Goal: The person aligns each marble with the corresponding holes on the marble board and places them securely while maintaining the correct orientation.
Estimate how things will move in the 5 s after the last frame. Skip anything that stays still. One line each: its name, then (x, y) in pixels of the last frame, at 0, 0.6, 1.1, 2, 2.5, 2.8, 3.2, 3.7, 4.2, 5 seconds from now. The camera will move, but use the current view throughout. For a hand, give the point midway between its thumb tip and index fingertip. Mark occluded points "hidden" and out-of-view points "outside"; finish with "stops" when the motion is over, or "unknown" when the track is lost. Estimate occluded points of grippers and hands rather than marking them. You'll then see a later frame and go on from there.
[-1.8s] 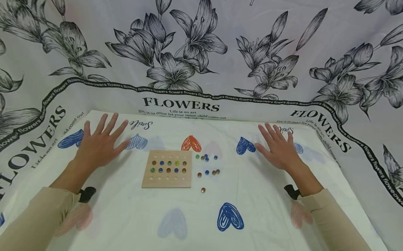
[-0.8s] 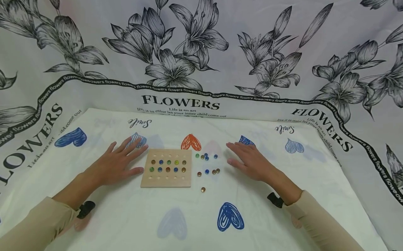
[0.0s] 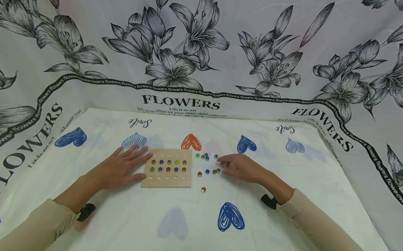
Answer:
olive-amber marble: (219, 171) (218, 169) (218, 170) (208, 167) (194, 169) (187, 173) (184, 176) stops
right hand: (215, 168) (212, 171) (212, 173) (203, 169) (189, 171) (182, 175) (178, 179) (178, 179) (202, 169) (207, 174)

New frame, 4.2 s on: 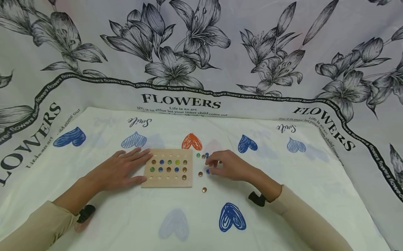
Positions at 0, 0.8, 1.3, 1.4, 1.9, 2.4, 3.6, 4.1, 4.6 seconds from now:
reddish-amber marble: hidden (213, 172) (213, 172) (213, 172) (203, 168) (186, 172) (176, 177) stops
right hand: (203, 169) (207, 174) (207, 175) (207, 175) (198, 172) (181, 175) (169, 179) (175, 174) (194, 172)

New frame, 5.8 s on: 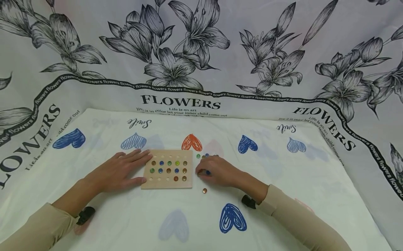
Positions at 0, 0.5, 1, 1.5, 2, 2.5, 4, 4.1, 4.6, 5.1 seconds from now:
amber marble: (198, 174) (188, 172) (173, 175) (168, 176) stops
blue marble: hidden hidden hidden hidden hidden hidden (208, 172) (208, 172) (206, 171) (195, 169)
right hand: (192, 176) (182, 175) (167, 177) (161, 180) (160, 180) (160, 180) (202, 174) (202, 174) (201, 174) (188, 172)

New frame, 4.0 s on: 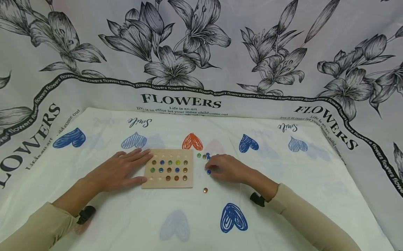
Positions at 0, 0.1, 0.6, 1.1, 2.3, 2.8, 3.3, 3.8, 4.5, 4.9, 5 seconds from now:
blue marble: (208, 172) (208, 171) (206, 171) (195, 168) (162, 176) (159, 176) stops
right hand: (203, 173) (203, 173) (201, 174) (189, 171) (155, 178) (151, 180) (154, 178) (178, 177) (199, 191) stops

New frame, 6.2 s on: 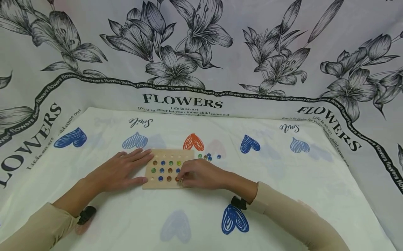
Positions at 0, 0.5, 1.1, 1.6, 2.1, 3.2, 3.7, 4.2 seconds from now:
amber marble: (180, 181) (159, 179) (150, 178) stops
right hand: (175, 183) (153, 182) (142, 182) (143, 181) (165, 167) (212, 157) stops

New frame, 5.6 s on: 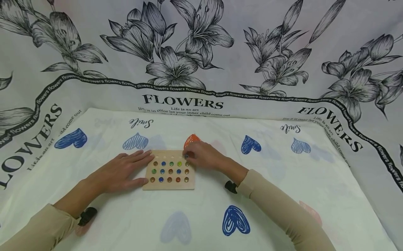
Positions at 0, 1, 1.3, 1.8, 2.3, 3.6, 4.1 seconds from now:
blue marble: (210, 159) (210, 159) (210, 159) (210, 158) (210, 159) (181, 153) (178, 155)
right hand: (180, 159) (201, 153) (204, 154) (204, 157) (204, 161) (177, 155) (173, 157)

